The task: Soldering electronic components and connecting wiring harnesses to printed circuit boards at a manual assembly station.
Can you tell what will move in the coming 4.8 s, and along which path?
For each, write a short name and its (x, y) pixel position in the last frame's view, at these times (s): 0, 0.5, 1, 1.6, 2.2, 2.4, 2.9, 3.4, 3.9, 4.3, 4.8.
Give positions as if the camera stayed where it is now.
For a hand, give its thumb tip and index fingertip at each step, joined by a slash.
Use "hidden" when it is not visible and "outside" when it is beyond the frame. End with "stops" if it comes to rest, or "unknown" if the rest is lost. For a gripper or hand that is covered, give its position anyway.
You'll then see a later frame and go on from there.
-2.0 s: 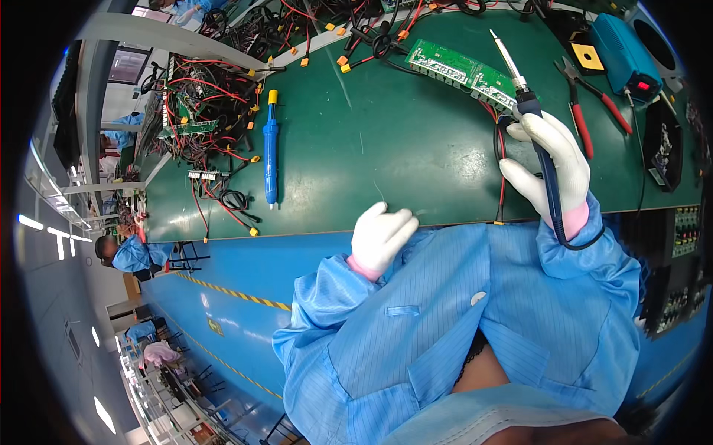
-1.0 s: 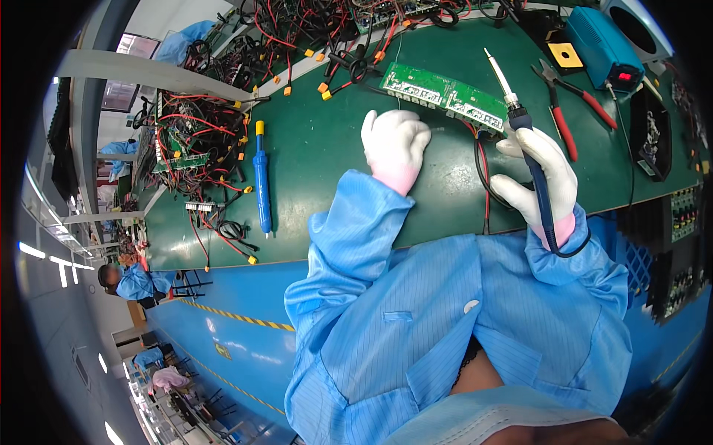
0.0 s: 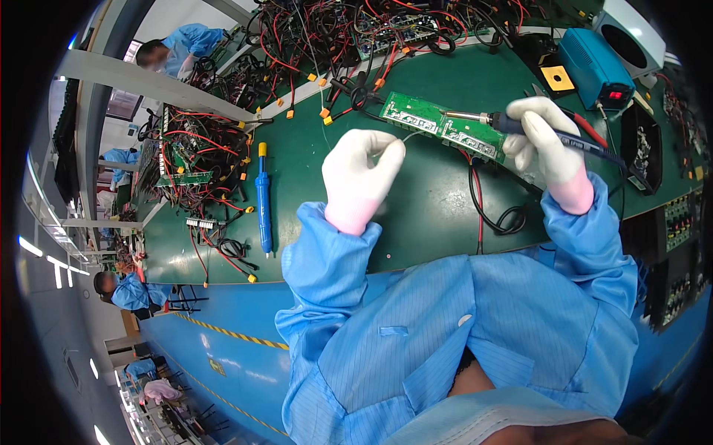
soldering iron with dark blue handle: (517, 127) (498, 120) (493, 118) (494, 116) (499, 105) (503, 106) (505, 114) (506, 129) (502, 149) (513, 143) (513, 137)
green circuit board with cables: (444, 126) (444, 126) (444, 126) (444, 126) (444, 126) (445, 126) (442, 128) (443, 134) (442, 140) stops
thin silver solder wire: (326, 136) (327, 112) (331, 121) (336, 122) (345, 106) (354, 105) (348, 108) (353, 105) (362, 106) stops
left hand: (395, 155)/(392, 152) (397, 140)/(393, 139) (401, 139)/(394, 137) (409, 137)/(402, 135) (391, 118)/(387, 110) (391, 118)/(388, 109) (389, 120)/(385, 109) (389, 130)/(386, 116) (387, 139)/(383, 120) stops
right hand: (522, 124)/(506, 111) (504, 105)/(483, 106) (505, 102)/(483, 105) (506, 99)/(484, 104) (504, 84)/(482, 95) (505, 84)/(485, 94) (510, 94)/(490, 99) (515, 117)/(493, 115) (508, 142)/(489, 132) (527, 147)/(507, 129) (495, 175)/(507, 131)

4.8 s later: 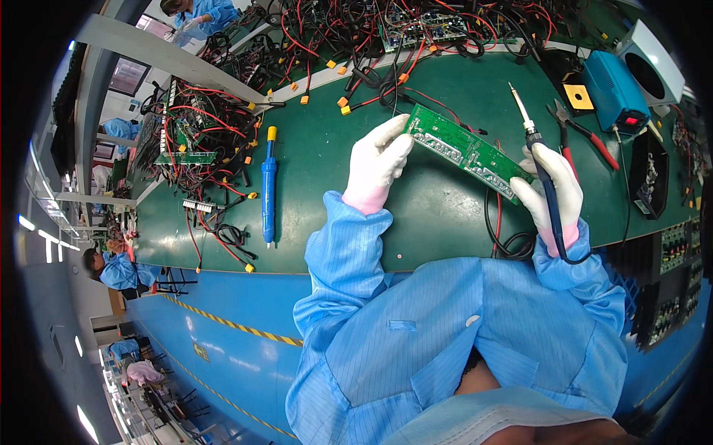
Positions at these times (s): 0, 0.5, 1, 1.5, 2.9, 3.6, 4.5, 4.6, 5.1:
soldering iron with dark blue handle: (537, 150) (539, 153) (536, 157) (527, 126) (506, 111) (535, 137) (540, 149) stops
thin silver solder wire: (394, 103) (393, 106) (384, 108) (362, 92) (371, 79) (359, 96) (370, 91) (370, 92) (377, 92)
left hand: (406, 141)/(406, 122) (404, 143)/(406, 126) (411, 148)/(407, 127) (400, 133)/(398, 128) (412, 123)/(409, 121) (384, 131)/(386, 131) (410, 136)/(407, 141) (410, 136)/(408, 141) (415, 139)/(413, 141)
right hand: (515, 185)/(533, 144) (517, 187)/(536, 153) (516, 195)/(534, 157) (540, 131)/(522, 111) (512, 100)/(492, 99) (530, 175)/(530, 133) (528, 181)/(538, 139) stops

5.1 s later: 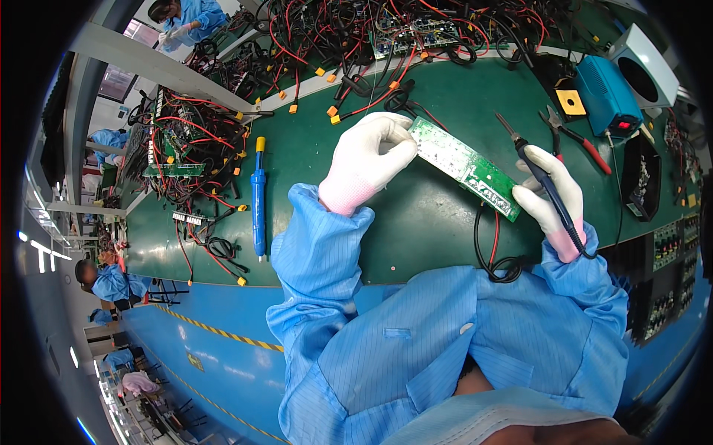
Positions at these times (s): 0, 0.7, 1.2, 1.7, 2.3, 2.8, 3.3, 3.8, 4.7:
soldering iron with dark blue handle: (530, 160) (534, 162) (538, 164) (536, 170) (535, 165) (530, 166) (531, 178) (520, 185) (517, 192)
green circuit board with cables: (468, 166) (463, 173) (459, 178) (460, 180) (464, 181) (461, 176) (462, 181) stops
thin silver solder wire: (369, 102) (363, 116) (360, 127) (362, 131) (364, 136) (369, 132) (373, 133) stops

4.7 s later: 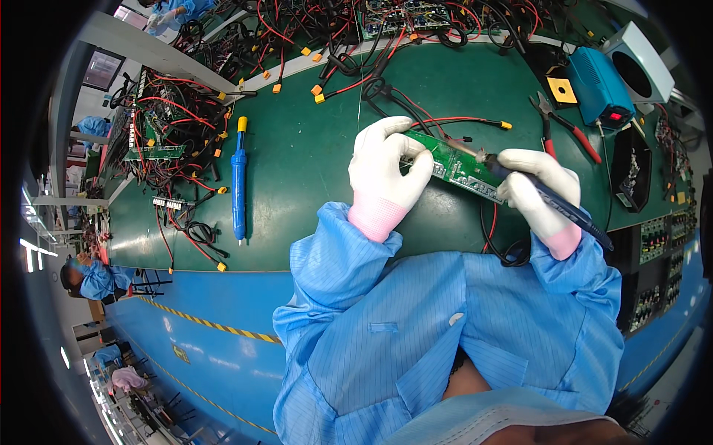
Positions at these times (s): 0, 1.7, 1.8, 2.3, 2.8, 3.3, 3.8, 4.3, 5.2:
soldering iron with dark blue handle: (508, 171) (535, 151) (535, 150) (536, 149) (532, 164) (533, 171) (538, 195) (553, 207) (569, 179)
green circuit board with cables: (450, 165) (453, 165) (453, 165) (451, 166) (451, 177) (455, 180) (463, 181) (499, 180) (503, 184)
thin silver solder wire: (360, 111) (361, 114) (361, 114) (361, 117) (358, 129) (360, 132) (372, 122) (430, 86) (423, 93)
left hand: (420, 159)/(417, 159) (415, 166)/(414, 164) (416, 167)/(414, 165) (417, 170)/(413, 167) (414, 182)/(411, 178) (417, 187)/(416, 182) (430, 181)/(429, 177) (476, 157)/(472, 156) (478, 163)/(475, 163)
right hand: (516, 184)/(505, 153) (516, 181)/(534, 141) (516, 180)/(534, 140) (515, 182)/(535, 143) (511, 193)/(531, 160) (510, 196)/(529, 175) (512, 210)/(534, 196) (525, 234)/(554, 206) (580, 172)/(563, 158)

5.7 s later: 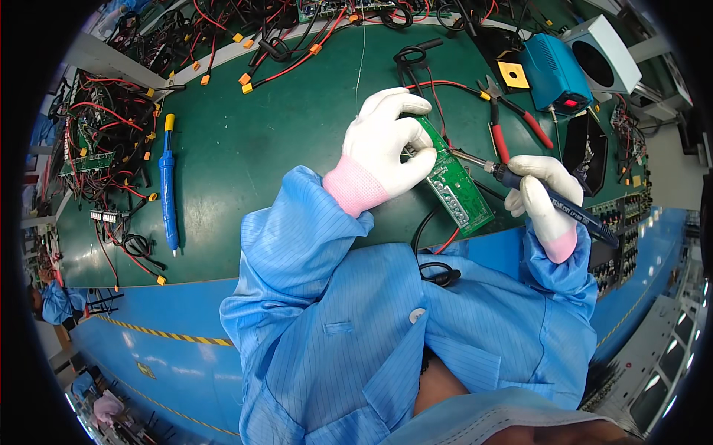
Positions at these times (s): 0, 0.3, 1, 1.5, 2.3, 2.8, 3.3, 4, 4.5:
soldering iron with dark blue handle: (519, 182) (514, 184) (517, 170) (502, 191) (494, 196) (497, 194) (496, 196) (506, 191) (510, 189)
green circuit board with cables: (448, 175) (447, 175) (446, 174) (440, 177) (424, 166) (427, 166) (425, 166) (434, 165) (437, 164)
thin silver solder wire: (359, 77) (358, 77) (356, 78) (355, 82) (326, 86) (329, 87) (332, 88) (340, 88) (338, 90)
right hand: (527, 180)/(513, 159) (525, 187)/(510, 164) (511, 199)/(516, 162) (474, 218)/(496, 186) (467, 218)/(490, 196) (470, 215)/(492, 192) (468, 219)/(493, 197) (474, 215)/(503, 192) (484, 212)/(510, 185)

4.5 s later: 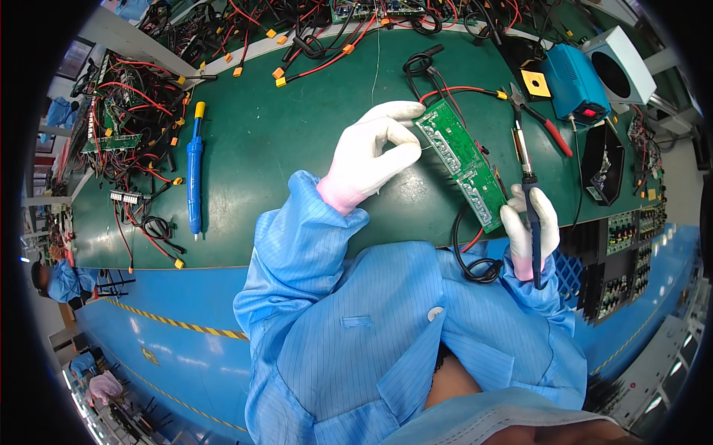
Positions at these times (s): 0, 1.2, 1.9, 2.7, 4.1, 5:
soldering iron with dark blue handle: (530, 192) (525, 205) (521, 207) (522, 204) (527, 189) (532, 183)
thin silver solder wire: (373, 87) (360, 91) (357, 96) (354, 94) (349, 97) (364, 111)
left hand: (415, 156)/(414, 153) (395, 160)/(396, 159) (395, 163)/(394, 161) (393, 164)/(393, 162) (383, 165)/(385, 162) (392, 193)/(392, 188)
right hand: (505, 214)/(531, 188) (500, 224)/(526, 201) (495, 223)/(521, 203) (494, 221)/(522, 200) (511, 203)/(529, 182) (519, 194)/(536, 173)

